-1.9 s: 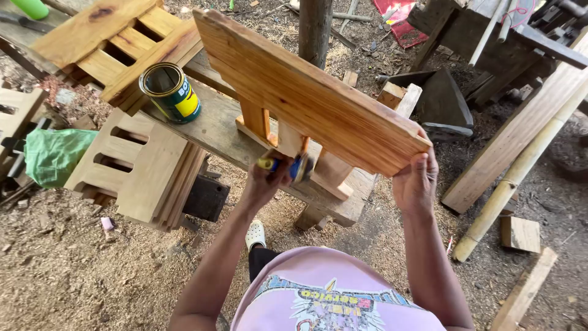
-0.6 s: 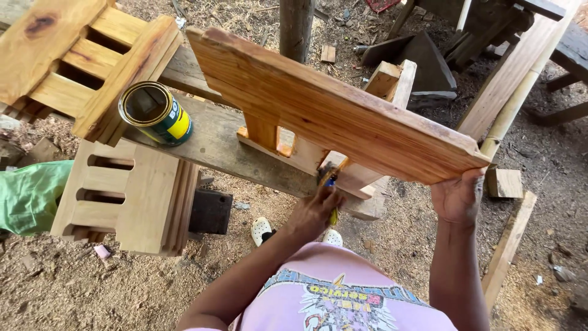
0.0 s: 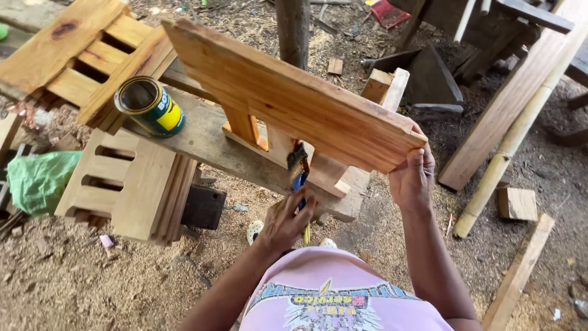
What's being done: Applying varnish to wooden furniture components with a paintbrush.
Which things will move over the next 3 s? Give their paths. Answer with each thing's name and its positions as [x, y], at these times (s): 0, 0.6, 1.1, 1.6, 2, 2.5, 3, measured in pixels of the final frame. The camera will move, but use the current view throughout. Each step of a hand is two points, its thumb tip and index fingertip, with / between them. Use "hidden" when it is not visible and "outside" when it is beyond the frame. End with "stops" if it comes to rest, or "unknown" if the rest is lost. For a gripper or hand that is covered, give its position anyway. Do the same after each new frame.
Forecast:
slotted wooden panel: [292, 115] [299, 121] [292, 122] [302, 126] [301, 119] [290, 115] [295, 117]
blue and yellow paintbrush: [300, 188] [298, 190] [259, 193] [263, 177] [274, 183] [125, 144] [89, 70]
left hand: [314, 211]/[313, 197] [311, 202]/[307, 194] [266, 203]/[265, 193] [264, 188]/[262, 179] [277, 208]/[275, 192] [96, 162]/[128, 149] [83, 48]/[89, 60]
right hand: [421, 157]/[407, 123] [430, 162]/[415, 127] [433, 167]/[419, 131] [417, 173]/[411, 147] [404, 160]/[407, 131] [380, 145]/[390, 113] [394, 132]/[392, 114]

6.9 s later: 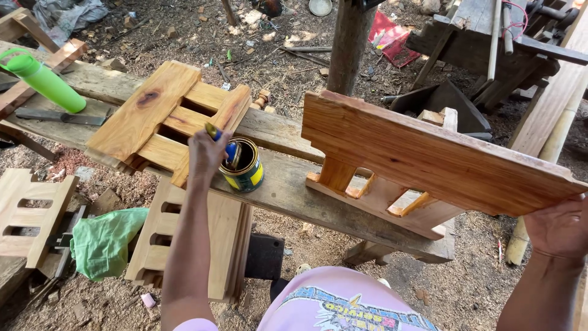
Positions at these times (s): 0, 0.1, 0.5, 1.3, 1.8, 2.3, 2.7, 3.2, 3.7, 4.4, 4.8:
slotted wooden panel: hidden [415, 164] [413, 169] [412, 170] [411, 169] [411, 169] [413, 169] [414, 159] [415, 146] [423, 142] [423, 138]
blue and yellow paintbrush: [225, 145] [219, 139] [211, 140] [219, 136] [224, 138] [217, 141] [206, 143] [187, 152] [334, 239] [368, 242] [366, 248]
left hand: [232, 132]/[228, 141] [224, 123]/[222, 132] [215, 122]/[210, 130] [227, 123]/[220, 128] [234, 130]/[224, 131] [223, 125]/[218, 132] [214, 127]/[209, 133] [180, 140]/[182, 144] [316, 252]/[319, 248] [356, 258]/[355, 254] [355, 262]/[354, 257]

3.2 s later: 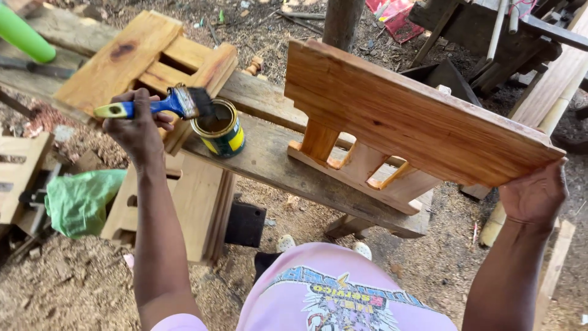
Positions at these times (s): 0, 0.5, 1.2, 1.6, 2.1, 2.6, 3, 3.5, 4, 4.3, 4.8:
slotted wooden panel: [397, 129] [400, 116] [409, 111] [409, 107] [400, 106] [386, 94] [385, 97] [387, 90] [385, 84] [381, 72] [372, 70]
blue and yellow paintbrush: [158, 106] [310, 205] [345, 212] [343, 217] [282, 183] [308, 176] [285, 182] [242, 151] [283, 170] [351, 200] [289, 178]
left hand: [149, 92]/[152, 97] [291, 217]/[294, 214] [332, 226]/[332, 222] [331, 230]/[330, 226] [287, 189]/[283, 183] [312, 184]/[312, 180] [278, 185]/[280, 180] [236, 150]/[238, 148] [287, 173]/[287, 170] [357, 209]/[355, 205] [282, 184]/[283, 180]
right hand: [564, 164]/[532, 138] [555, 142]/[517, 110] [562, 119]/[508, 90] [558, 112]/[504, 84] [539, 80]/[495, 66] [522, 69]/[488, 62] [514, 80]/[486, 72] [519, 78]/[496, 71] [522, 44]/[501, 40] [525, 25]/[506, 19] outside

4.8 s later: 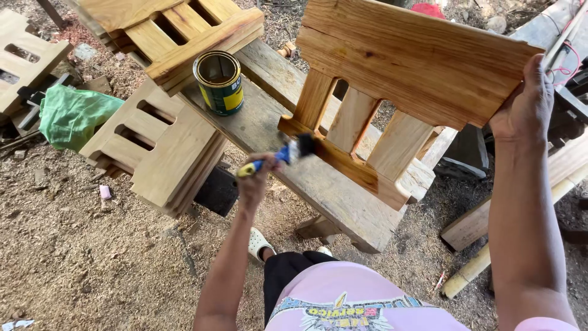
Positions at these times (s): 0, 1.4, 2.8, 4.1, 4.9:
slotted wooden panel: [390, 83] [400, 80] [425, 81] [424, 84] [393, 92]
blue and yellow paintbrush: [278, 156] [388, 217] [471, 172] [453, 190] [390, 226]
left hand: [269, 159]/[273, 157] [386, 234]/[390, 229] [488, 186]/[474, 185] [468, 197]/[457, 195] [388, 242]/[388, 237]
right hand: [540, 57]/[523, 49] [546, 32]/[522, 25] [498, 34]/[480, 3] [500, 43]/[481, 11] [501, 39]/[482, 14]

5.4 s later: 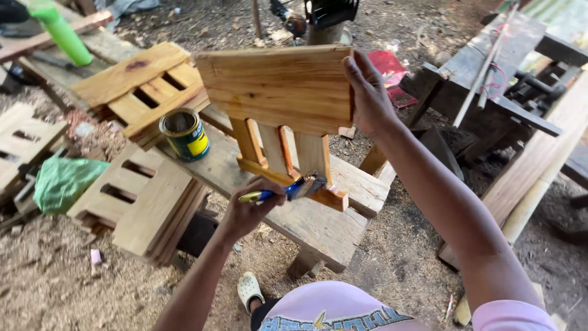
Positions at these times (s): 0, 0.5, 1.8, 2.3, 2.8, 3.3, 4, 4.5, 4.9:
slotted wooden panel: [280, 106] [273, 103] [259, 112] [259, 111] [263, 102] [282, 101] [313, 130] [318, 133] [324, 138]
blue and yellow paintbrush: [287, 191] [282, 194] [303, 213] [301, 219] [275, 201] [260, 159] [292, 228] [293, 227] [306, 228]
left hand: [282, 201]/[283, 196] [288, 197]/[282, 192] [306, 215]/[300, 213] [303, 231]/[301, 228] [268, 213]/[270, 208] [255, 169]/[254, 164] [294, 230]/[290, 229] [282, 231]/[281, 232] [303, 224]/[299, 225]
right hand: [350, 59]/[338, 47] [300, 50]/[296, 37] [265, 52]/[264, 35] [267, 54]/[267, 35] [295, 45]/[286, 33] [353, 57]/[343, 46] [402, 123]/[393, 112] [415, 141]/[408, 123] [420, 149]/[416, 129]

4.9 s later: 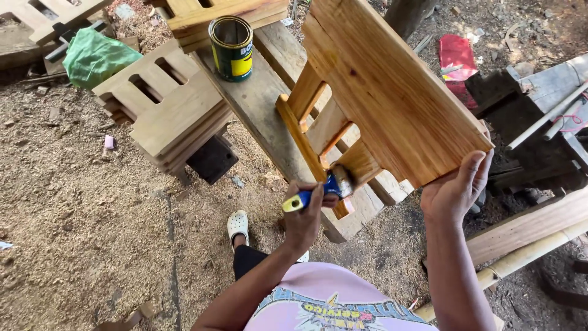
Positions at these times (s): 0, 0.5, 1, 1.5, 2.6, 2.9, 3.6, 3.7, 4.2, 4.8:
slotted wooden panel: [377, 106] [377, 111] [372, 115] [372, 111] [379, 101] [364, 85] [348, 45] [347, 41] [348, 33] [354, 54]
blue and yellow paintbrush: [320, 191] [298, 213] [316, 180] [313, 182] [297, 215] [298, 159] [335, 162] [329, 140] [312, 111] [314, 143]
left hand: [317, 187]/[313, 186] [298, 211]/[295, 213] [308, 191]/[305, 189] [298, 194]/[296, 194] [288, 218]/[284, 215] [286, 169]/[286, 164] [324, 168]/[328, 163] [321, 156]/[323, 153] [313, 137]/[314, 135] [306, 152]/[305, 148]
right hand: [481, 157]/[485, 134] [481, 163]/[484, 138] [466, 174]/[468, 144] [463, 171]/[470, 148] [478, 133]/[476, 111] [475, 94]/[468, 78] [459, 9]/outside [457, 4]/outside outside [477, 35]/[465, 20]

